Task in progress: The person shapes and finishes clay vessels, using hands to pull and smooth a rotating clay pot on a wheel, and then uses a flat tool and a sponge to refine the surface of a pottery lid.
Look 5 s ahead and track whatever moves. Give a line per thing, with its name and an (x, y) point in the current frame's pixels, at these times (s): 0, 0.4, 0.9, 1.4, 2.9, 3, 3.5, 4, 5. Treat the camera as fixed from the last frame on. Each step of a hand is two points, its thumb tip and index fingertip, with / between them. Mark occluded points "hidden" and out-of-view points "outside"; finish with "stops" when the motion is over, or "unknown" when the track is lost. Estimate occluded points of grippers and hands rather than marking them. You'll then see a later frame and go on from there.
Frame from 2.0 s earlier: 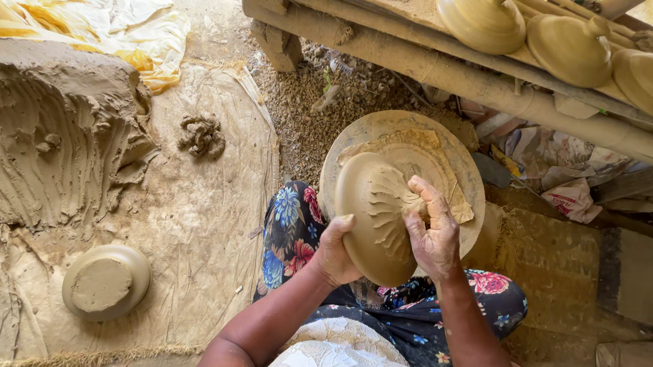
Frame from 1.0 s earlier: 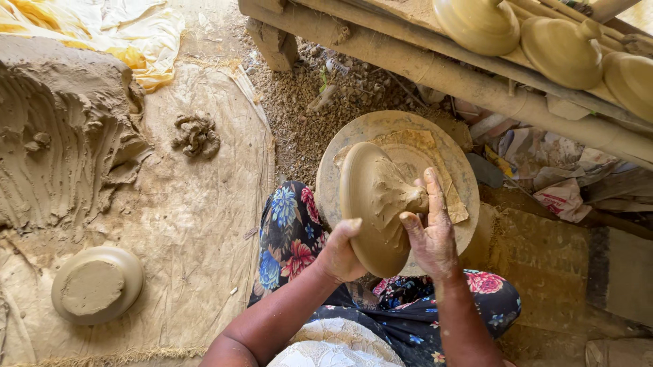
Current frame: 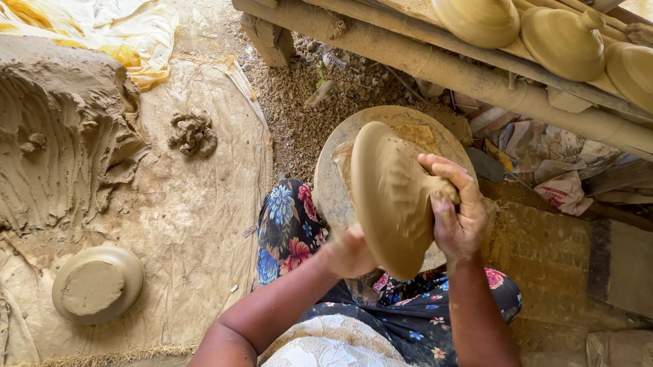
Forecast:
clay lid with knob: (396, 200) (380, 205) (381, 211) (397, 198) (402, 221) (402, 232) (396, 234) (396, 250) (393, 242)
left hand: (348, 222)/(402, 213) (352, 212)/(392, 202) (338, 203)/(386, 197) (390, 257)/(404, 246) (344, 211)/(390, 206) (346, 202)/(389, 203) (340, 203)/(389, 207) (326, 199)/(390, 211) (323, 214)/(390, 218)
right hand: (431, 190)/(433, 166) (409, 200)/(422, 170) (404, 210)/(418, 172) (430, 186)/(438, 159) (429, 242)/(468, 189) (432, 249)/(461, 191) (428, 247)/(453, 193) (426, 253)/(434, 208) (430, 254)/(444, 203)

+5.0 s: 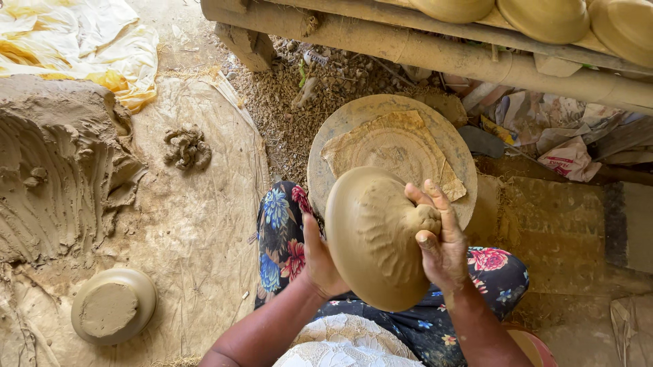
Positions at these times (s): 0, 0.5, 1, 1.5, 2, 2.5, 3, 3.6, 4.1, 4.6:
clay lid with knob: (381, 238) (376, 232) (376, 237) (368, 227) (372, 238) (376, 243) (367, 228) (368, 235) stops
left hand: (308, 217)/(377, 213) (301, 213)/(370, 205) (306, 209)/(372, 203) (312, 220)/(364, 213) (300, 217)/(370, 207) (313, 213)/(365, 212) (305, 227)/(366, 215) (298, 212)/(360, 208) (311, 225)/(358, 216) (312, 233)/(355, 224)
right hand: (416, 246)/(427, 191) (406, 251)/(414, 198) (403, 241)/(404, 196) (411, 229)/(401, 208) (404, 239)/(412, 201) (402, 262)/(395, 217) (404, 237)/(411, 197) (397, 250)/(394, 207) (402, 221)/(388, 204) (409, 231)/(393, 208)

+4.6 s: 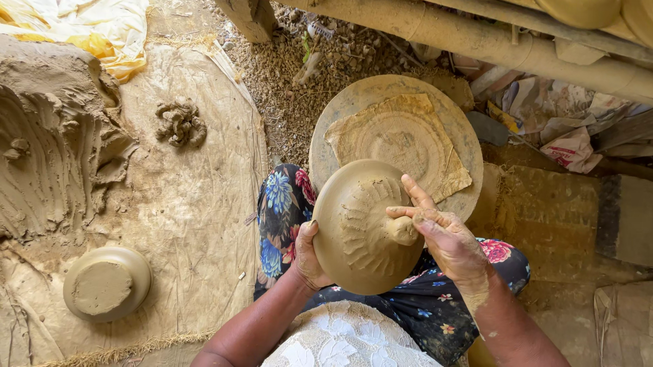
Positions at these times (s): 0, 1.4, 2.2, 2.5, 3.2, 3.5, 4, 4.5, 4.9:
clay lid with knob: (368, 226) (373, 233) (405, 223) (434, 223) (406, 162) (391, 159) stops
left hand: (315, 223)/(359, 214) (312, 207)/(363, 208) (395, 261)/(424, 230) (401, 306)/(417, 242) (378, 204)/(362, 171) (361, 184)/(335, 155) (321, 106)/(313, 115) (322, 193)/(315, 194) (307, 146)/(291, 135)
right hand: (418, 225)/(401, 199) (418, 244)/(400, 226) (414, 233)/(399, 198) (434, 237)/(409, 208) (414, 158)/(430, 140) (391, 154)/(402, 135) (432, 163)/(436, 141) (426, 164)/(428, 154) (425, 168)/(429, 156)

